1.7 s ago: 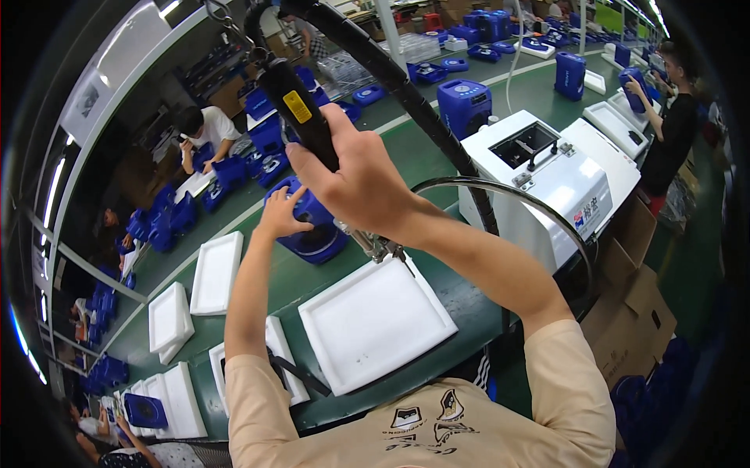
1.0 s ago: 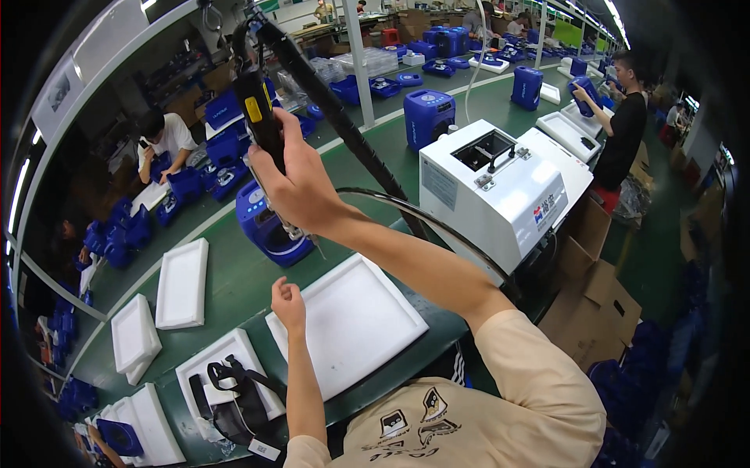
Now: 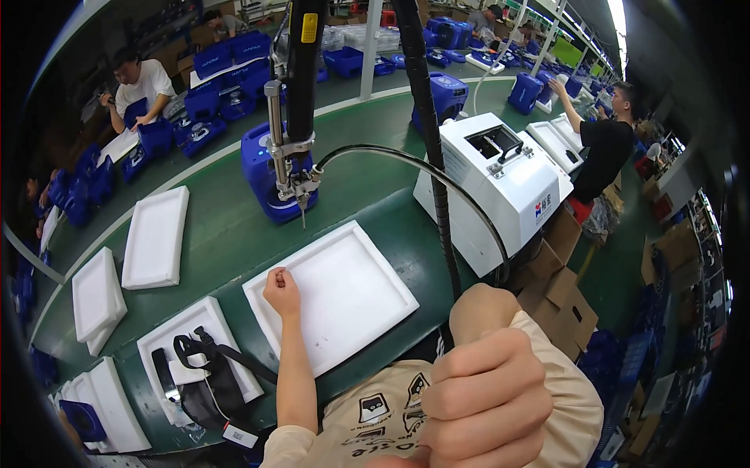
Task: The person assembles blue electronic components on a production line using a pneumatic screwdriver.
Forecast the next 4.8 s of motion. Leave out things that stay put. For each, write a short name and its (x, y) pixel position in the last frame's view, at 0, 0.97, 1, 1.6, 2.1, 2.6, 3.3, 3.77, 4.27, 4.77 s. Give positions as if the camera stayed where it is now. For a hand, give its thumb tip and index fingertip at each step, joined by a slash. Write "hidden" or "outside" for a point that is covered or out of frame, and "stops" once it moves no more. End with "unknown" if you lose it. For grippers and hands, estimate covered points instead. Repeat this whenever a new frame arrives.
right hand: (374, 447)/(483, 442) (348, 422)/(430, 422) (349, 422)/(430, 421) (437, 380)/(484, 372) (376, 356)/(372, 348) (379, 350)/(377, 348) (379, 349)/(379, 348) (385, 347)/(382, 347) (378, 351)/(379, 349) (377, 354)/(378, 349)

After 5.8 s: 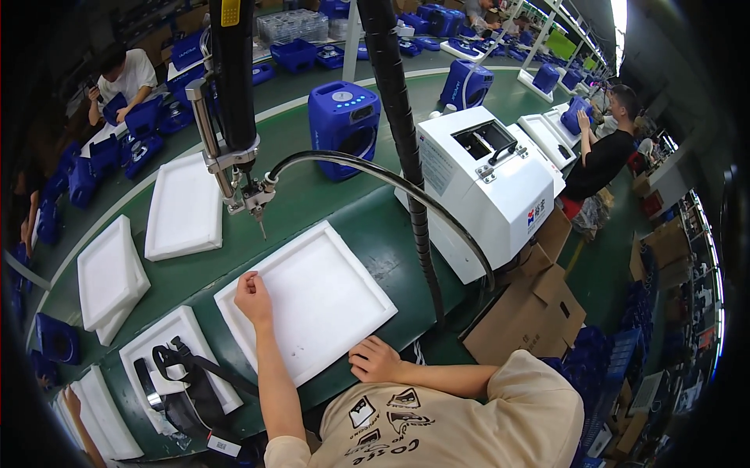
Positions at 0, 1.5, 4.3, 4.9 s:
right hand: (356, 362)/(357, 361) (368, 352)/(367, 355) stops

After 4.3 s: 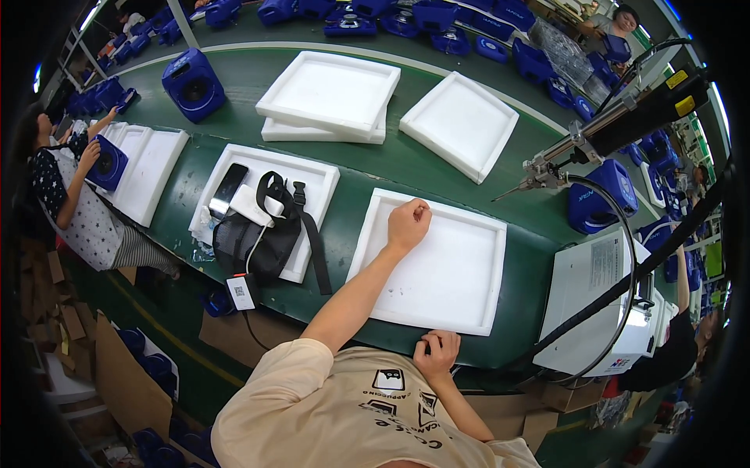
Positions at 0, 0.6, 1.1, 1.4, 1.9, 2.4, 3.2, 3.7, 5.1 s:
blue portable speaker: (193, 85) (193, 85) (193, 85) (193, 85) (193, 85) (193, 85) hidden hidden (245, 78)
left hand: (426, 209)/(426, 208) (426, 209)/(425, 208) (426, 209)/(426, 208) (425, 209)/(426, 208) (424, 210)/(424, 208) (424, 217)/(423, 212) (416, 270)/(417, 267) (419, 275)/(420, 273) (240, 70)/(216, 96)

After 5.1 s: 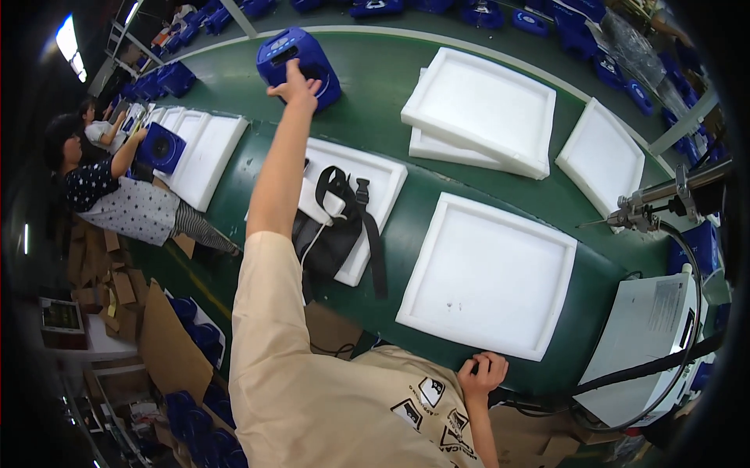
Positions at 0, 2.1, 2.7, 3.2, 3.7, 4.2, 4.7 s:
black pneumatic screwdriver: (674, 197) (701, 185) (652, 154) (640, 160) (699, 267) (686, 259) (697, 254)
blue portable speaker: (300, 70) (537, 286) (536, 285) (536, 287) (533, 289) stops
left hand: (297, 58)/(273, 85) (503, 251)/(502, 204) (502, 248)/(499, 204) (503, 248)/(500, 204) (504, 246)/(496, 201) (506, 248)/(499, 203) (508, 247)/(502, 204)

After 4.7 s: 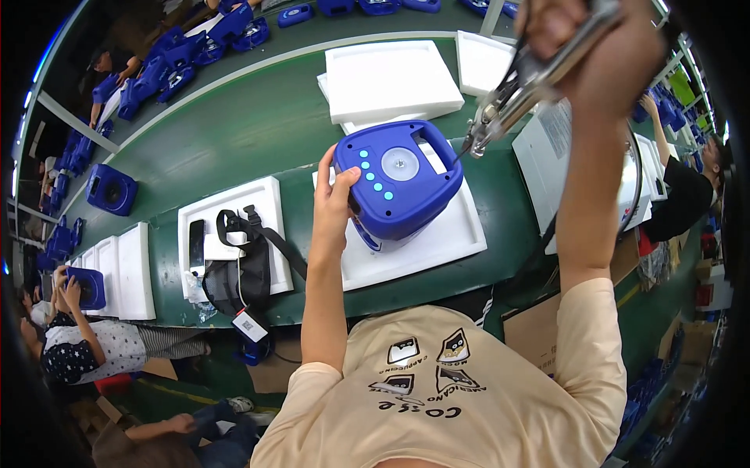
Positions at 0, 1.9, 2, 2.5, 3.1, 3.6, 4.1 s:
black pneumatic screwdriver: (545, 64) (499, 111) (468, 111) (447, 135) (543, 26) (546, 48) (519, 47)
blue portable speaker: (397, 181) (392, 181) (386, 184) (385, 185) (396, 195) (383, 250) (359, 214)
left hand: (356, 168)/(342, 147) (362, 166)/(348, 145) (358, 168)/(344, 146) (358, 170)/(344, 149) (356, 189)/(336, 159) (342, 286)/(301, 234) (293, 222)/(283, 184)

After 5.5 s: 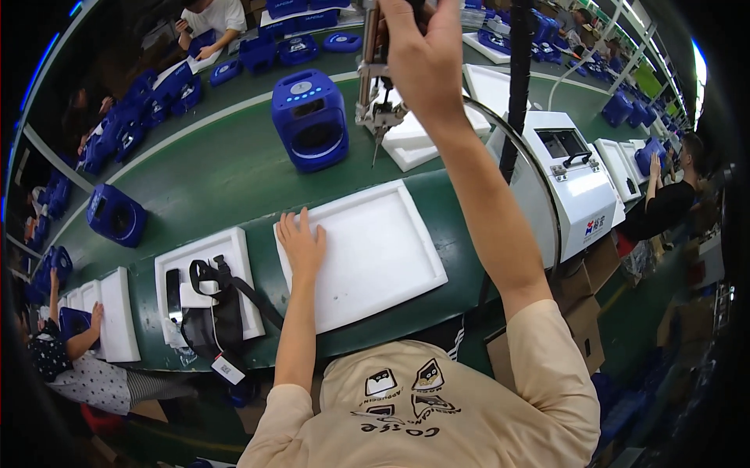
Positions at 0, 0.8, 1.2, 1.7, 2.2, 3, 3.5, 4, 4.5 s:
black pneumatic screwdriver: (393, 41) (357, 45) stops
blue portable speaker: (116, 215) (116, 215) (116, 215) (116, 215) (116, 215) (116, 215) (134, 197) (140, 194) (155, 201)
left hand: (318, 224)/(304, 207) (319, 226)/(305, 211) (317, 225)/(303, 211) (317, 225)/(304, 211) (317, 225)/(304, 211) (244, 207)/(236, 191) (120, 186)/(128, 227) (123, 184)/(125, 222) (140, 206)/(147, 202)
right hand: outside (414, 281)/(413, 274) (408, 286)/(405, 282) (408, 286)/(405, 282) (409, 287)/(406, 282) (413, 284)/(411, 280) (416, 286)/(415, 284) (413, 283)/(411, 280) (413, 109)/(474, 68)

